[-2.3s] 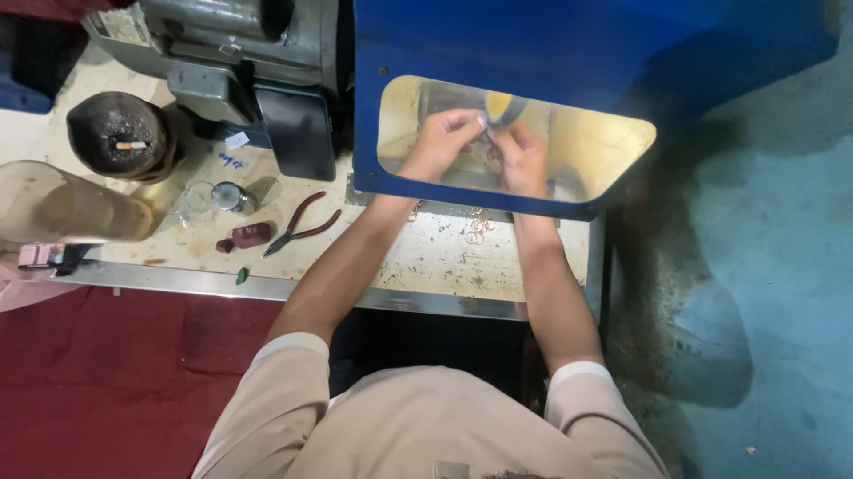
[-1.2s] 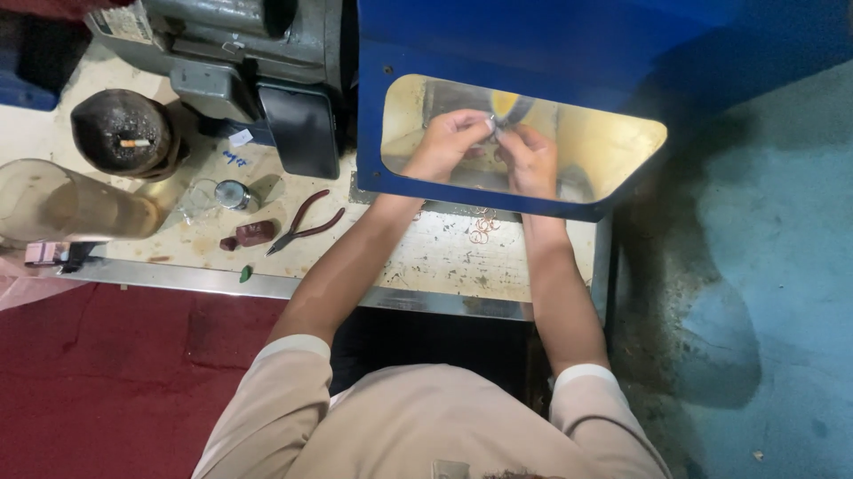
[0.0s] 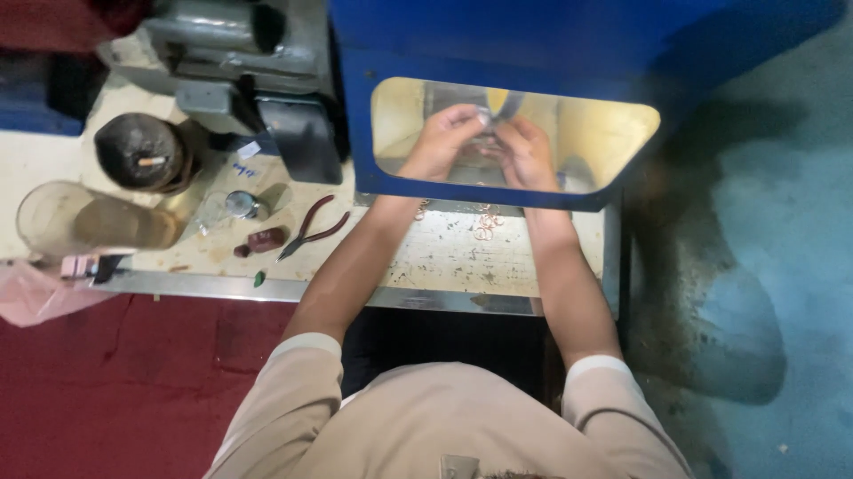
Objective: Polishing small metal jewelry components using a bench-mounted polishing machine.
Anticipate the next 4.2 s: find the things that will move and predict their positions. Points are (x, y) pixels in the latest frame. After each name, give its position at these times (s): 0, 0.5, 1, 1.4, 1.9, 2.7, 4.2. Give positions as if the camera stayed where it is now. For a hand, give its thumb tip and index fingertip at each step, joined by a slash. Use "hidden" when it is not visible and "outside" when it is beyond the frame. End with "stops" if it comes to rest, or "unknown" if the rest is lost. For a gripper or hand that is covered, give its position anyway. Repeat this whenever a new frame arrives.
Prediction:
left hand: (489, 116)/(487, 110) (492, 132)/(488, 127) (490, 130)/(490, 132) (494, 116)/(498, 115) (495, 119)/(500, 116) (492, 117)/(492, 112) (492, 126)/(494, 125)

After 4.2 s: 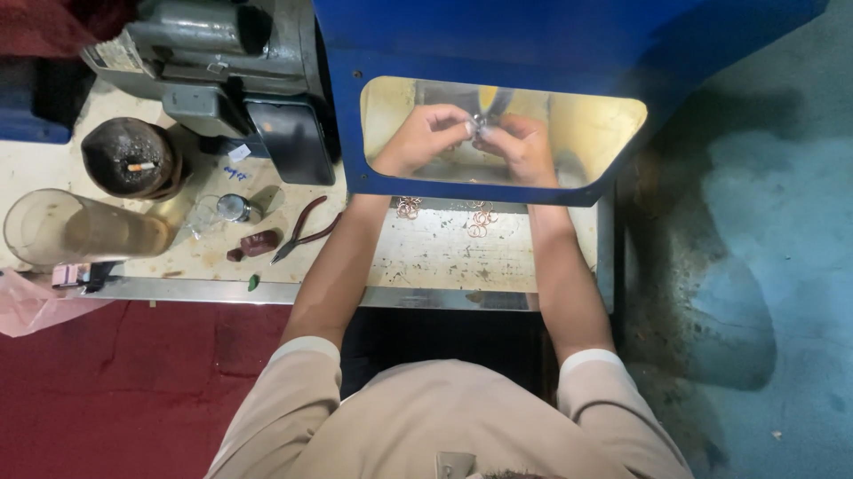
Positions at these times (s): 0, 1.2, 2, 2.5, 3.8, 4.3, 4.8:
small shiny metal ring: (478, 124) (480, 116) (473, 254) (470, 289) (479, 127) (482, 117) (482, 117)
left hand: (480, 124)/(482, 123) (477, 120)/(480, 111) (455, 102)/(462, 108) (458, 107)/(464, 114) (473, 130)/(474, 130) (473, 118)/(479, 120) (474, 120)/(478, 123)
right hand: (477, 127)/(488, 132) (480, 116)/(483, 123) (474, 251)/(468, 258) (470, 290)/(462, 295) (478, 128)/(474, 130) (482, 121)/(480, 125) (483, 119)/(479, 127)

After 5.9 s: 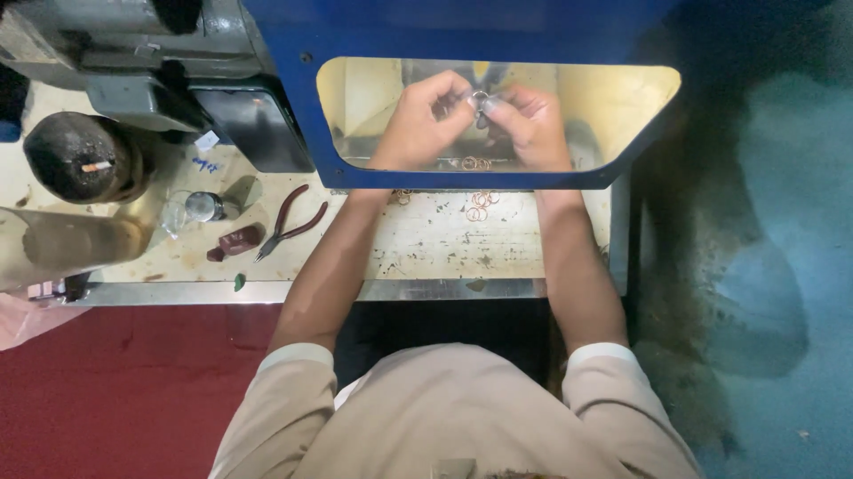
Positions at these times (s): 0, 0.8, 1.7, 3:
small shiny metal ring: (480, 100) (468, 73) (481, 88) (480, 83)
left hand: (472, 101)/(471, 112) (466, 78)/(471, 85) (475, 86)/(482, 81) (474, 80)/(483, 77)
right hand: (484, 102)/(481, 110) (471, 84)/(473, 92) (487, 91)/(484, 93) (481, 80)/(480, 102)

